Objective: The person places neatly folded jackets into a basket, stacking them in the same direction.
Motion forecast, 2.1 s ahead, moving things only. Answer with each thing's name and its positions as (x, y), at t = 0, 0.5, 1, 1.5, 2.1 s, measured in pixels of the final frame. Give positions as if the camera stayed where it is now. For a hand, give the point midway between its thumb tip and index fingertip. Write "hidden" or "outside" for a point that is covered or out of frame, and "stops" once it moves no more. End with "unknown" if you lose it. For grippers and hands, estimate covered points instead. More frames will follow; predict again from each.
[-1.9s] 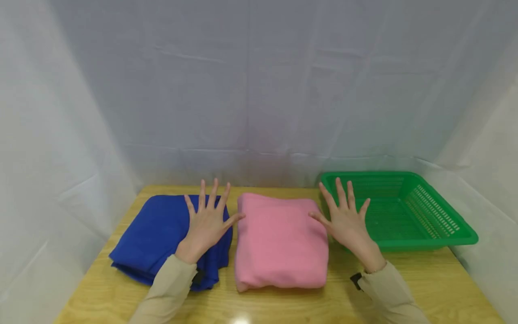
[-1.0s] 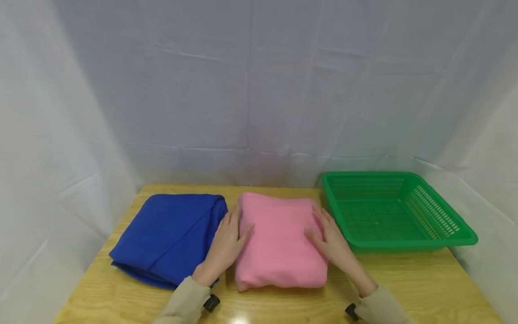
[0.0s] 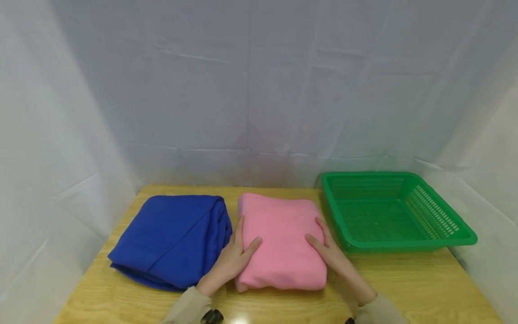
folded pink jacket: (281, 242) (281, 240) (280, 236) (281, 232) (293, 214)
left hand: (245, 224) (247, 223) (248, 216) (247, 211) (257, 192)
right hand: (305, 223) (303, 221) (299, 217) (296, 213) (309, 195)

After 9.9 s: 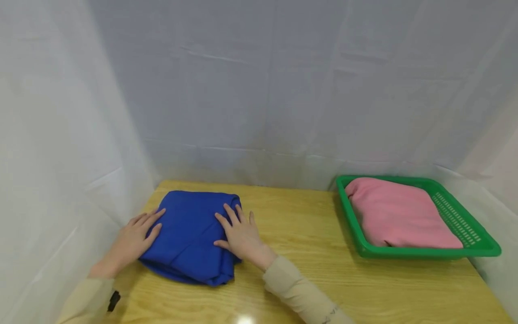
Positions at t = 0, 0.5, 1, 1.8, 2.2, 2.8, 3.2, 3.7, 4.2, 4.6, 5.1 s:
folded blue jacket: (193, 236) (195, 237) (202, 238) (212, 239) (217, 239) (223, 240) (228, 240) (237, 240) (243, 241) stops
left hand: (161, 216) (163, 218) (169, 219) (178, 221) (182, 222) (189, 223) (194, 223) (202, 223) (209, 223) stops
right hand: (210, 225) (213, 226) (219, 226) (229, 228) (234, 228) (240, 229) (245, 229) (253, 230) (259, 230) (253, 227) (259, 229)

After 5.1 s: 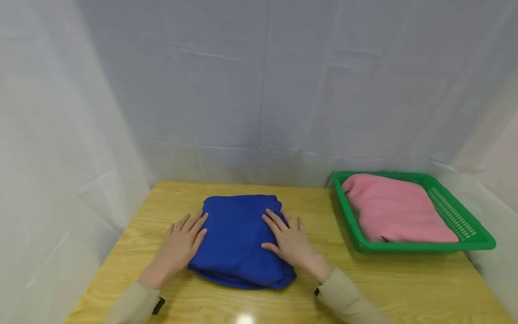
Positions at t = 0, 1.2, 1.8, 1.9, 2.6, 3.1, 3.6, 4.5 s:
folded blue jacket: (241, 240) (260, 242) (272, 242) (274, 242) (282, 243) (282, 244) (282, 244) (292, 230)
left hand: (203, 221) (223, 222) (233, 222) unknown
right hand: (256, 227) (276, 229) (287, 229) (289, 230) (296, 230) (310, 227) (307, 228) (317, 210)

